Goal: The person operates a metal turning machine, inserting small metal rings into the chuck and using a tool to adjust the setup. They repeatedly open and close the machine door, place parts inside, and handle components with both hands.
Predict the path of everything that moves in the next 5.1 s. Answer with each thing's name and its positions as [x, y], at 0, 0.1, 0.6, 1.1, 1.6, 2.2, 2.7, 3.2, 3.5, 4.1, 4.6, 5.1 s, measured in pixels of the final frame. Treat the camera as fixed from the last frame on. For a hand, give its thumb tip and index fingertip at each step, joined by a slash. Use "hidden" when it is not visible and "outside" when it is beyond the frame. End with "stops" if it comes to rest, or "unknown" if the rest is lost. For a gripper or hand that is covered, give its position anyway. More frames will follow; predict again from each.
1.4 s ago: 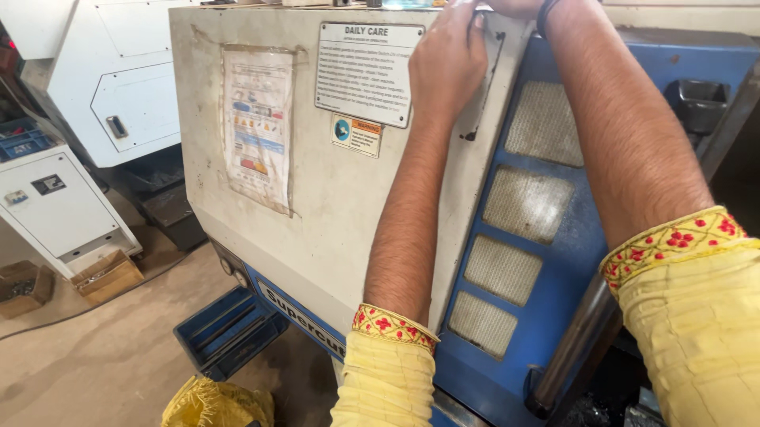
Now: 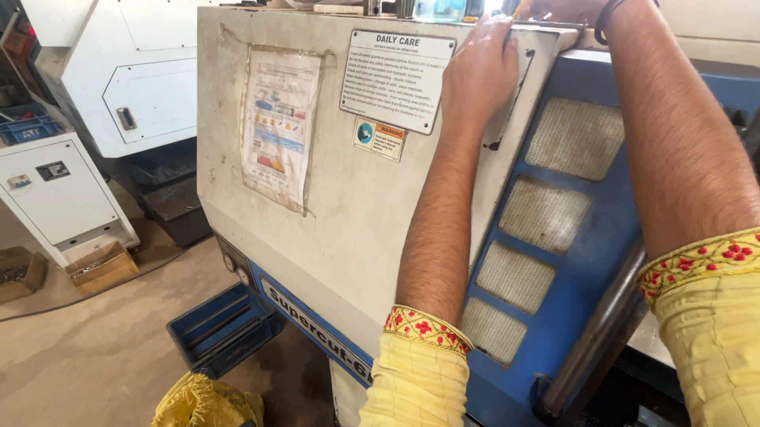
small yellow-handled key tool: [521, 9] [523, 7] [634, 64] outside outside outside [639, 375] [604, 319] [596, 310] [587, 294] [594, 295] [594, 297]
blue sliding machine door with windows: [570, 243] [570, 243] [570, 243] [570, 243] [570, 243] [570, 243] [532, 290] [530, 273] [532, 272] [538, 266] stops
left hand: [510, 40]/[505, 19] [512, 43]/[507, 22] [530, 58]/[519, 33] outside unknown
right hand: [535, 25]/[544, 32] [539, 14]/[548, 21] [636, 77]/[643, 50] outside outside outside [652, 379]/[641, 362] [598, 318]/[596, 310] [590, 309]/[589, 302] [580, 292]/[579, 286] [599, 294]/[595, 291] [587, 296]/[585, 290]

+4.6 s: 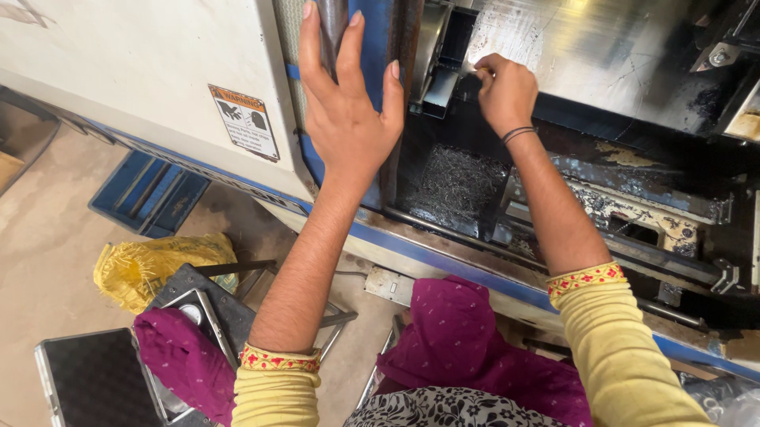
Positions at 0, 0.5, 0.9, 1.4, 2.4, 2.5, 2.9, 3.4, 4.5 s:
small yellow-handled key tool: [479, 72] [483, 73] [474, 72] [480, 72] [492, 70] [504, 74] [492, 77] stops
right hand: [484, 69]/[479, 66] [475, 74]/[474, 67] [477, 74]/[476, 68] [471, 73]/[471, 66] [485, 71]/[490, 67] [499, 72]/[503, 70] [490, 77]/[494, 73] [489, 76]/[493, 73] [486, 83]/[488, 80]

